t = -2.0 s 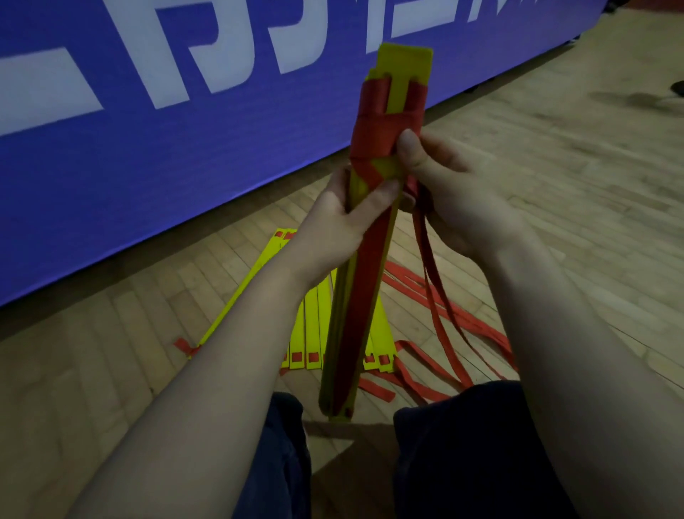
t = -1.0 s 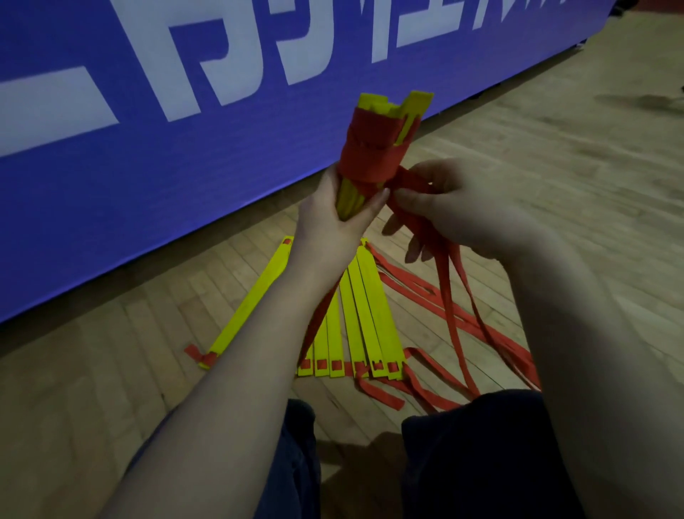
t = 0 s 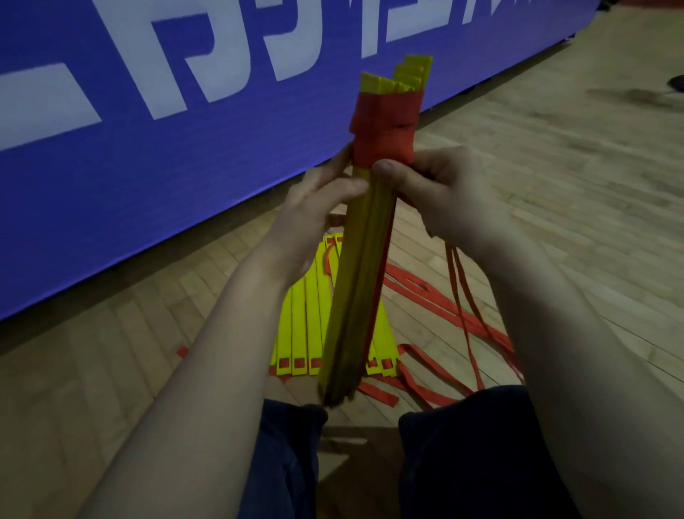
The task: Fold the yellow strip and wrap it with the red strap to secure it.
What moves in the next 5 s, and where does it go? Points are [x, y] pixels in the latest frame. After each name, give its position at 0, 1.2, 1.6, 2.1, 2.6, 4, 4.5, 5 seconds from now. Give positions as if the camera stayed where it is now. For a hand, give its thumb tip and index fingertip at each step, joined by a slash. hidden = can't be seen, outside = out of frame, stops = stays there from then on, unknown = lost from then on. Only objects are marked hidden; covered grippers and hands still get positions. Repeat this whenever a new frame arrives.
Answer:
bundle of yellow strips: [369, 219] [342, 206] [349, 192] [357, 196] [397, 197] [329, 208] [341, 198] [365, 215]
red strap: [411, 182] [430, 192] [418, 163] [399, 172] [445, 185] [415, 224] [374, 185] [407, 174]
left hand: [372, 184]/[366, 153] [373, 215]/[377, 218] [375, 205]/[378, 195] unknown
right hand: [375, 165]/[394, 203] [406, 162]/[411, 178] [366, 169]/[403, 169] [337, 168]/[380, 185] [395, 137]/[443, 162] [385, 217]/[373, 217] [362, 193]/[363, 218] [359, 167]/[394, 203]

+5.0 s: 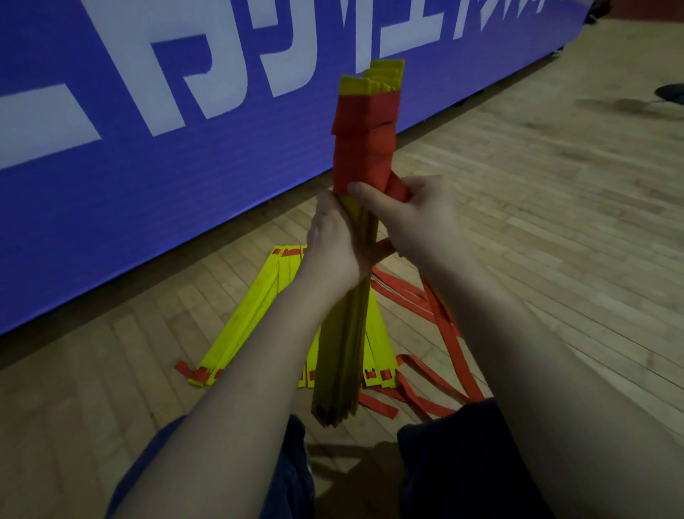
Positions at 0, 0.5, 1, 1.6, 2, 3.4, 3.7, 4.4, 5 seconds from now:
bundle of yellow strips: [358, 230] [349, 233] [327, 233] [332, 227] [327, 224] [336, 282] [337, 303] [345, 295] [354, 248]
red strap: [398, 190] [423, 211] [420, 220] [401, 214] [402, 230] [359, 258] [358, 277] [363, 272] [420, 212]
left hand: [397, 234]/[362, 201] [377, 276]/[388, 262] [347, 268]/[349, 254] [364, 237]/[353, 231] [354, 234]/[346, 224] [333, 149]/[346, 185] [342, 213]/[349, 219] [323, 193]/[358, 215] [376, 285]/[373, 280]
right hand: [352, 183]/[386, 219] [369, 183]/[389, 212] [391, 223]/[378, 229] [376, 220]/[374, 223] [382, 225]/[385, 238] [321, 277]/[336, 262] [320, 300]/[333, 279] [330, 294]/[336, 273] [376, 217]/[379, 209]

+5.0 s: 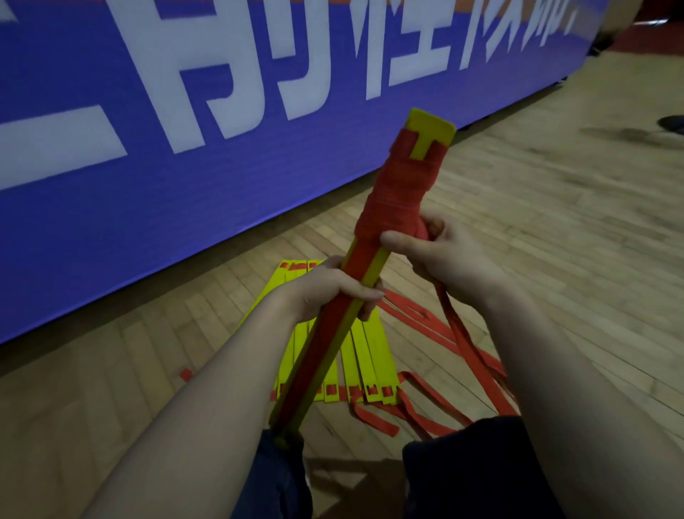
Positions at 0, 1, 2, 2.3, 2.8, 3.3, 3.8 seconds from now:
bundle of yellow strips: [361, 265] [342, 245] [378, 233] [358, 244] [347, 231] [339, 233] [337, 241]
red strap: [422, 235] [400, 269] [428, 213] [403, 214] [420, 237] [408, 258] [395, 244]
left hand: [380, 301]/[377, 297] [361, 249]/[345, 244] [391, 241]/[384, 229] [371, 252]/[400, 272] [357, 258]/[358, 277] [362, 253]/[343, 258] [364, 252]/[337, 252]
right hand: [382, 238]/[385, 231] [373, 257]/[365, 261] [391, 202]/[402, 209] [369, 213]/[376, 212] [396, 240]/[400, 224] [392, 248]/[386, 261] [372, 230]/[373, 252]

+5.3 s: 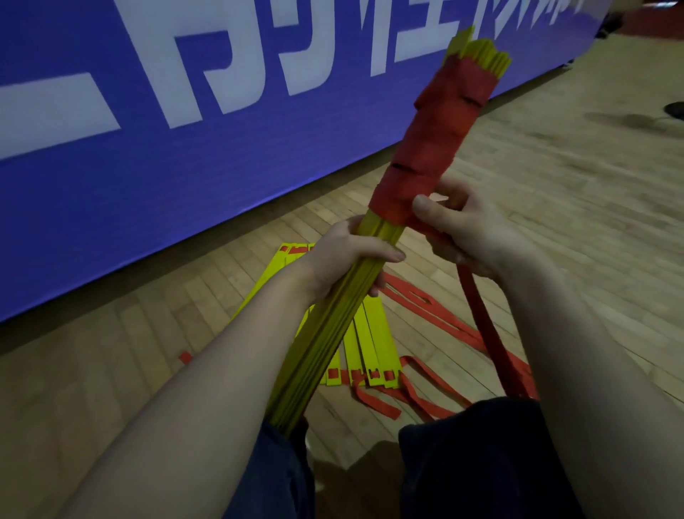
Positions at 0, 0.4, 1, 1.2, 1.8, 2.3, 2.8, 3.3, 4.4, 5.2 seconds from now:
bundle of yellow strips: [379, 230] [362, 225] [349, 219] [351, 219] [394, 223] [402, 216] [352, 200] [358, 217] [386, 202] [355, 209]
red strap: [430, 227] [427, 234] [417, 243] [414, 248] [442, 202] [451, 219] [431, 238] [412, 221] [437, 217] [430, 247]
left hand: [401, 260]/[390, 244] [387, 251]/[373, 242] [373, 237]/[356, 237] [368, 227]/[351, 231] [421, 245]/[384, 223] [422, 271]/[399, 272] [373, 234]/[366, 238] [361, 233]/[337, 223] [407, 256]/[414, 258] [376, 231]/[365, 244]
right hand: [397, 201]/[401, 200] [399, 220]/[407, 222] [391, 233]/[382, 237] [384, 234]/[378, 240] [409, 177]/[404, 211] [449, 162]/[419, 200] [411, 238]/[399, 233] [396, 210]/[389, 228] [402, 194]/[405, 209] [406, 246]/[397, 253]

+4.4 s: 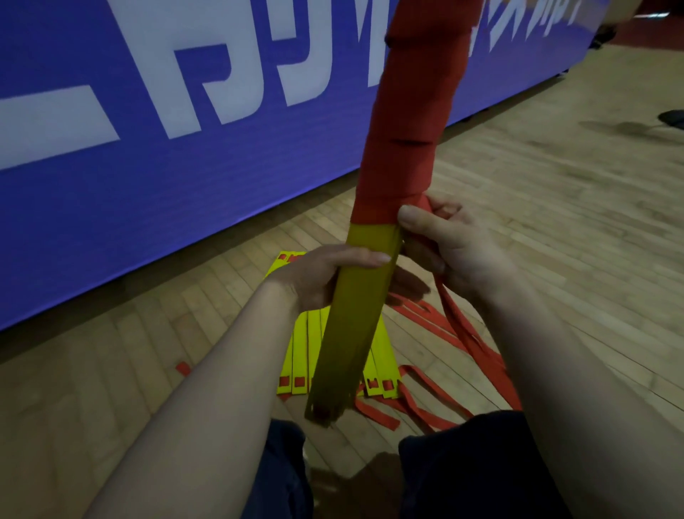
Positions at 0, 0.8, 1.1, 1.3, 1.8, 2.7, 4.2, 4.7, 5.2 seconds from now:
bundle of yellow strips: [379, 214] [349, 220] [354, 228] [360, 231] [378, 220] [379, 215] [400, 207] [407, 206] [389, 204]
red strap: [430, 230] [424, 258] [410, 263] [403, 248] [419, 223] [427, 259] [429, 219] [432, 250] [428, 257]
left hand: [400, 269]/[409, 269] [370, 242]/[360, 255] [373, 244]/[359, 246] [368, 247]/[344, 232] [396, 245]/[355, 212] [374, 275]/[365, 263] [379, 249]/[368, 206] [391, 244]/[380, 202] [379, 275]/[375, 263]
right hand: [394, 208]/[399, 222] [400, 258]/[391, 264] [395, 254]/[377, 258] [381, 248]/[377, 258] [383, 204]/[394, 226] [404, 255]/[389, 255] [384, 190]/[400, 223] [392, 208]/[398, 217] [387, 230]/[383, 219]

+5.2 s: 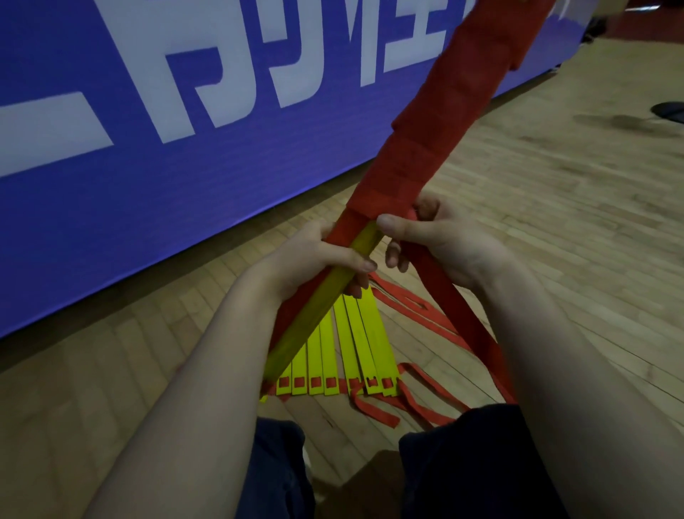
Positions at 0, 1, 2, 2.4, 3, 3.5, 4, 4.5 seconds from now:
bundle of yellow strips: [379, 203] [333, 206] [393, 206] [386, 204] [356, 189] [349, 206] [363, 219] [388, 215]
red strap: [419, 255] [397, 252] [424, 230] [422, 237] [419, 237] [400, 244] [406, 249] [433, 243]
left hand: [371, 274]/[368, 262] [357, 232]/[334, 229] [395, 217]/[368, 206] [390, 244]/[395, 260] [359, 235]/[353, 240] [357, 232]/[343, 239] [358, 239]/[328, 214] [394, 251]/[367, 206]
right hand: [378, 229]/[374, 218] [373, 244]/[370, 251] [396, 198]/[398, 222] [405, 203]/[381, 214] [392, 236]/[390, 231] [374, 234]/[370, 241] [377, 232]/[373, 250] [393, 208]/[401, 224]

